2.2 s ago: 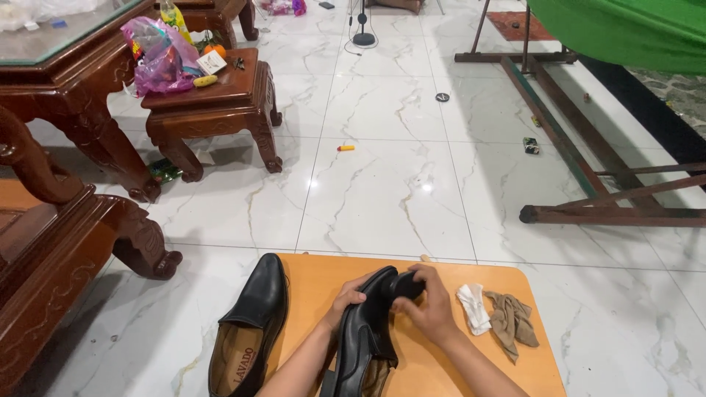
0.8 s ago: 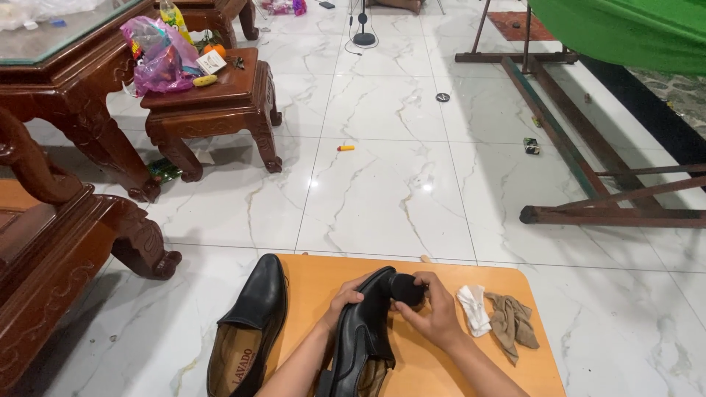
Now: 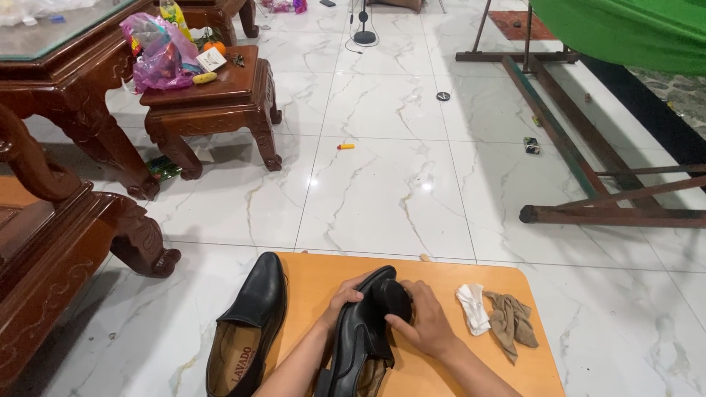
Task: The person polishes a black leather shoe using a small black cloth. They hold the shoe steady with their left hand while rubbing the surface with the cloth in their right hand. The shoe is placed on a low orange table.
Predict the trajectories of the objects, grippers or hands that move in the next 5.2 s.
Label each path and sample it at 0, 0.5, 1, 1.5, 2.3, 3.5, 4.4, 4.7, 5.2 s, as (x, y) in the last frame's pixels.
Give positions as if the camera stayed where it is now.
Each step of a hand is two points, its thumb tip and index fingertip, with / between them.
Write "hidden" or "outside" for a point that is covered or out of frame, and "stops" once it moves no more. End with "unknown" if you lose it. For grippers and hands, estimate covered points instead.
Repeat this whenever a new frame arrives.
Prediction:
small round black polishing pad: (395, 299) (397, 292) (402, 284) (403, 280) (401, 287) (392, 308) (393, 305) (397, 300) (391, 310)
right hand: (388, 315)/(398, 284) (390, 308)/(402, 277) (396, 298)/(409, 270) (399, 296)/(414, 268) (394, 298)/(404, 271) (383, 325)/(392, 290) (386, 322)/(394, 286) (389, 313)/(398, 282) (385, 324)/(392, 290)

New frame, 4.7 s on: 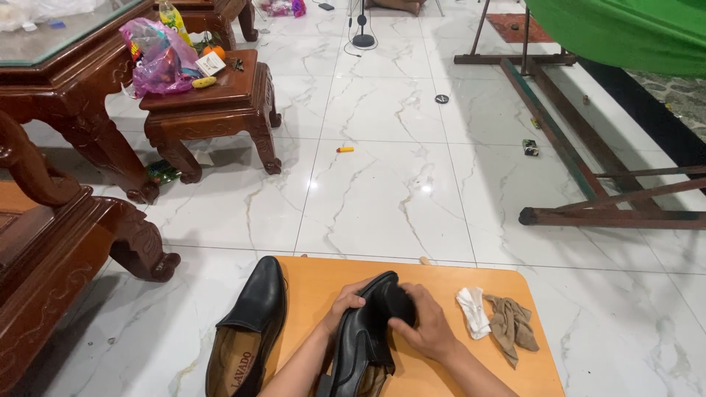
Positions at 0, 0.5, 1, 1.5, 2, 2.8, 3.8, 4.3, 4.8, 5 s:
small round black polishing pad: (397, 304) (392, 314) (401, 302) (397, 309) (402, 301) (394, 313) (397, 289) (384, 314) (377, 319) (387, 309)
right hand: (389, 318)/(398, 286) (385, 328)/(392, 294) (391, 314)/(399, 283) (388, 324)/(392, 289) (394, 313)/(402, 282) (386, 327)/(393, 292) (397, 306)/(403, 273) (381, 332)/(383, 291) (380, 340)/(375, 300) (389, 331)/(382, 290)

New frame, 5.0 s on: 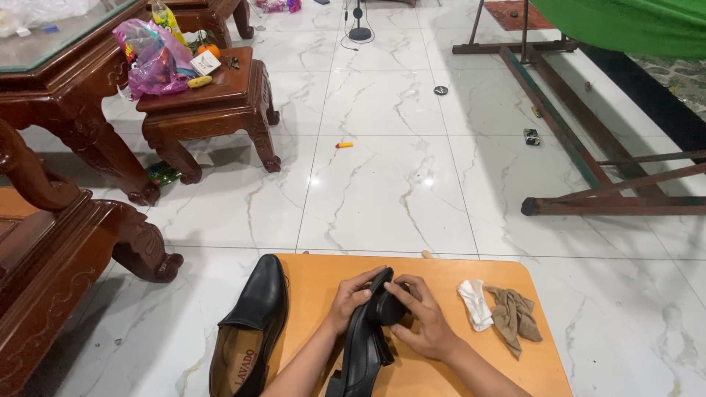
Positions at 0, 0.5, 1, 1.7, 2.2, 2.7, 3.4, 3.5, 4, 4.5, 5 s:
black leather shoe: (361, 337) (360, 333) (360, 335) (358, 335) (357, 322) (358, 322) (358, 321) (357, 321) (357, 322) (362, 322) (364, 332)
small round black polishing pad: (388, 304) (386, 335) (385, 329) (382, 339) (374, 368) (375, 359) (378, 342) (372, 357) (369, 361) (370, 347) (385, 312)
left hand: (368, 296)/(384, 270) (362, 284)/(368, 256) (364, 285)/(371, 257) (364, 286)/(369, 257) (349, 264)/(349, 244) (350, 275)/(352, 247) (357, 284)/(362, 249) (356, 284)/(361, 248) (357, 286)/(363, 250) (366, 294)/(374, 255) (369, 295)/(376, 257)
right hand: (391, 327)/(383, 286) (379, 363)/(370, 318) (376, 353)/(373, 309) (372, 365)/(370, 316) outside/(354, 356) (364, 385)/(360, 335) (370, 370)/(359, 324) (362, 386)/(351, 342) (361, 381)/(351, 351) (363, 380)/(371, 336) (376, 337)/(389, 305)

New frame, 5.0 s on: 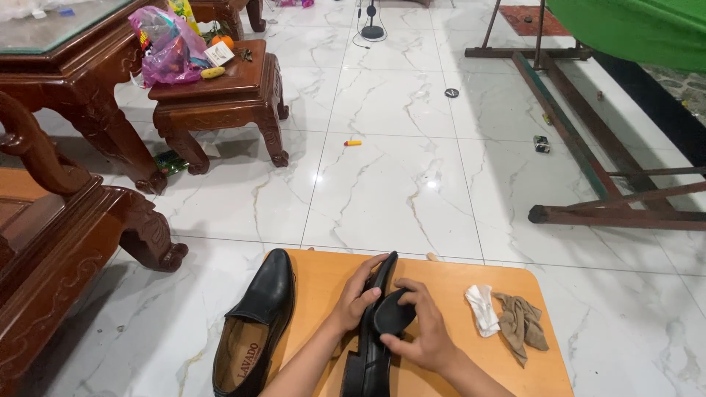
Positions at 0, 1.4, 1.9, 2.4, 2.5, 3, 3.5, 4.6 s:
small round black polishing pad: (394, 312) (398, 314) (398, 306) (402, 277) (404, 275) (400, 287) (398, 292) (400, 275)
right hand: (384, 337)/(399, 306) (388, 338)/(404, 314) (387, 330)/(410, 313) (397, 289)/(408, 268) (396, 287)/(411, 263) (391, 301)/(402, 273) (390, 309)/(402, 273) (396, 290)/(408, 261)

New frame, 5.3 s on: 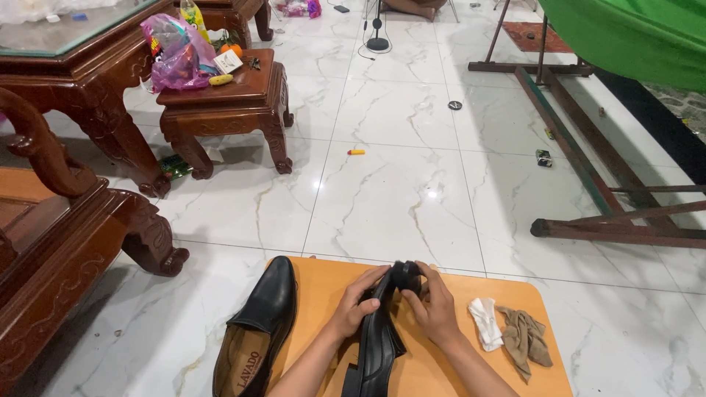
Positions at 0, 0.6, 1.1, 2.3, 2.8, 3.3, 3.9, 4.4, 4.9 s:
small round black polishing pad: (407, 277) (402, 287) (412, 276) (408, 281) (394, 298) (410, 281) (409, 282) (408, 282) (399, 292)
right hand: (405, 290)/(417, 263) (400, 298)/(407, 270) (409, 289)/(420, 267) (405, 294)/(414, 269) (391, 315)/(401, 280) (405, 295)/(419, 265) (405, 299)/(416, 266) (403, 298)/(414, 266) (395, 309)/(406, 275)

